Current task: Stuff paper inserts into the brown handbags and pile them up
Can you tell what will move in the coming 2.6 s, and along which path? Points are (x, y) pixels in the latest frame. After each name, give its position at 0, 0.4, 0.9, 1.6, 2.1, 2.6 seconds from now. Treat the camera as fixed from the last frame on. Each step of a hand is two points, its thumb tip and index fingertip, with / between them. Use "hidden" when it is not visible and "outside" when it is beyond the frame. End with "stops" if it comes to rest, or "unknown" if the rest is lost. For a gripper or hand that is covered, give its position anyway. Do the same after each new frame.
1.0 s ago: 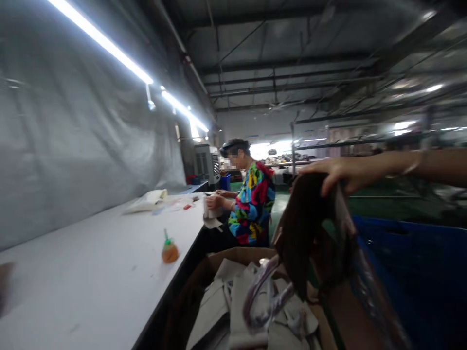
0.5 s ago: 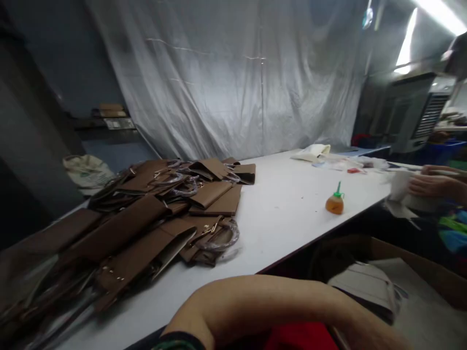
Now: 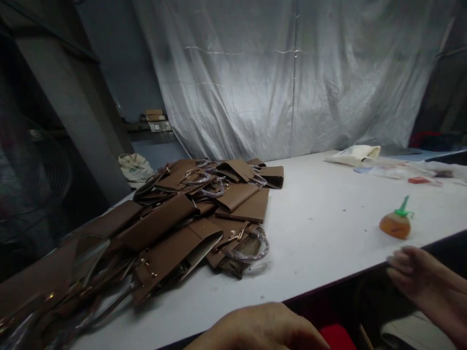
left hand: outside/(320, 345) (241, 284)/(238, 289) (240, 285)/(238, 291) (235, 255)/(228, 264) (227, 255)/(221, 261) (228, 256)/(224, 266)
right hand: (388, 242)/(382, 244) (277, 217)/(276, 220) (266, 221)/(268, 229) (266, 226)/(263, 223) (270, 216)/(267, 221) (255, 208)/(255, 208)

